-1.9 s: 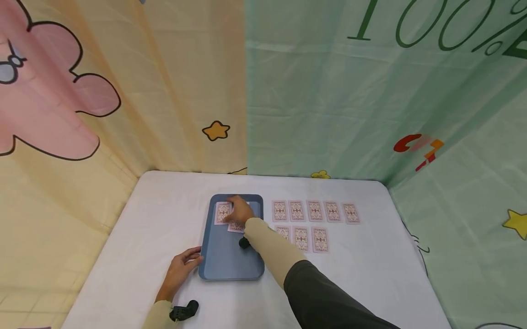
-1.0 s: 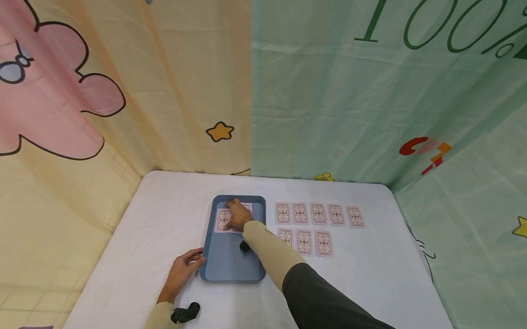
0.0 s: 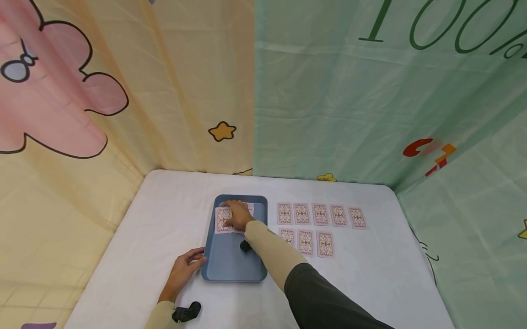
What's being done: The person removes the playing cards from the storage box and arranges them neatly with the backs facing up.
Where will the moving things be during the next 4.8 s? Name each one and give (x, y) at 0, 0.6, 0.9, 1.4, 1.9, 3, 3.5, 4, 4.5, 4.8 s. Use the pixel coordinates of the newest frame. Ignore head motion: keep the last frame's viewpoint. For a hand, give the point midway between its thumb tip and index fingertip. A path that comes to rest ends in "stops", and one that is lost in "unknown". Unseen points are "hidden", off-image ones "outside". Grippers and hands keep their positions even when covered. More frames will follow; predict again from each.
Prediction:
red-backed playing card: (223, 220) (222, 217) (233, 219) (266, 222) (303, 229) (346, 243) stops
right hand: (219, 216) (220, 207) (231, 207) (262, 210) (299, 216) (344, 229) (344, 233) (343, 234) (344, 233) (337, 225)

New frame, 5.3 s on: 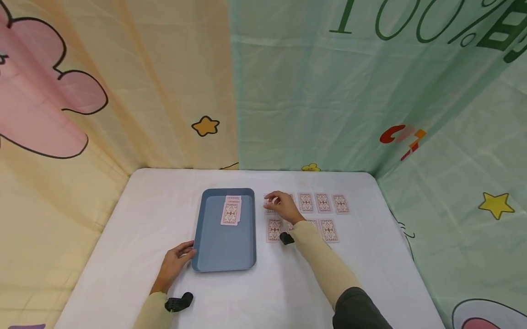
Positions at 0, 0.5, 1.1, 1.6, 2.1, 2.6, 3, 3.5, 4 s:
red-backed playing card: (230, 214) (230, 214) (230, 214) (229, 217) (227, 218) (229, 219) (250, 221) (283, 217) (311, 219)
right hand: (263, 203) (226, 208) (228, 210) (227, 214) (226, 210) (229, 207) (245, 209) (278, 206) (307, 208)

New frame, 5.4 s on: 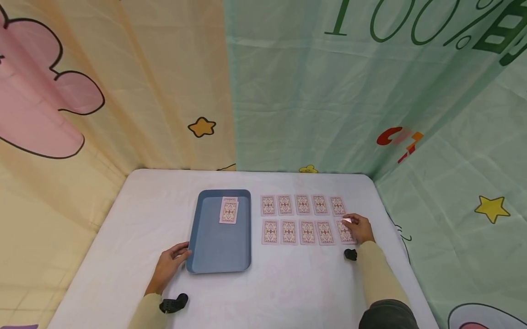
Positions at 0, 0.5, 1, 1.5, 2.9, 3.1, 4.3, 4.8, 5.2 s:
red-backed playing card: (229, 212) (229, 212) (229, 212) (229, 212) (228, 212) (227, 214) (225, 222) (240, 228) (260, 239)
right hand: (343, 221) (344, 222) (329, 204) (261, 199) (226, 209) (226, 210) (223, 210) (238, 215) (258, 228)

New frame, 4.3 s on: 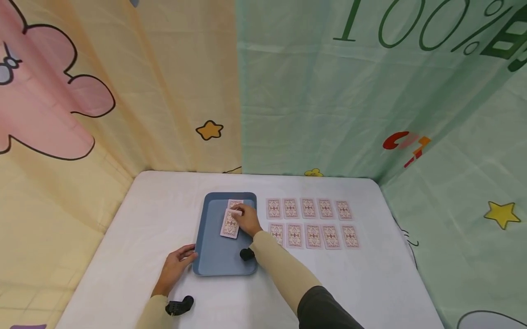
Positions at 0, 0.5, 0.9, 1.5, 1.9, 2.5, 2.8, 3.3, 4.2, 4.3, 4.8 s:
red-backed playing card: (231, 224) (247, 230) (266, 242) (279, 263) (277, 267) stops
right hand: (229, 212) (244, 217) (264, 230) (276, 250) (274, 255) (275, 255) (275, 254) (268, 240) (232, 204) (232, 203) (233, 208)

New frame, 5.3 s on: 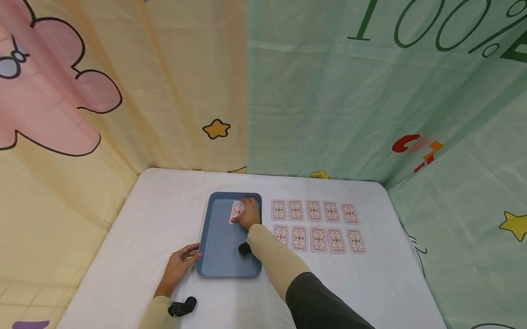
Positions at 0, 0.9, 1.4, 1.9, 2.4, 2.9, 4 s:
red-backed playing card: (237, 213) (232, 225) (235, 226) (256, 232) (287, 247) (303, 265) (302, 271)
right hand: (235, 211) (230, 218) (233, 214) (254, 220) (283, 234) (300, 253) (302, 259)

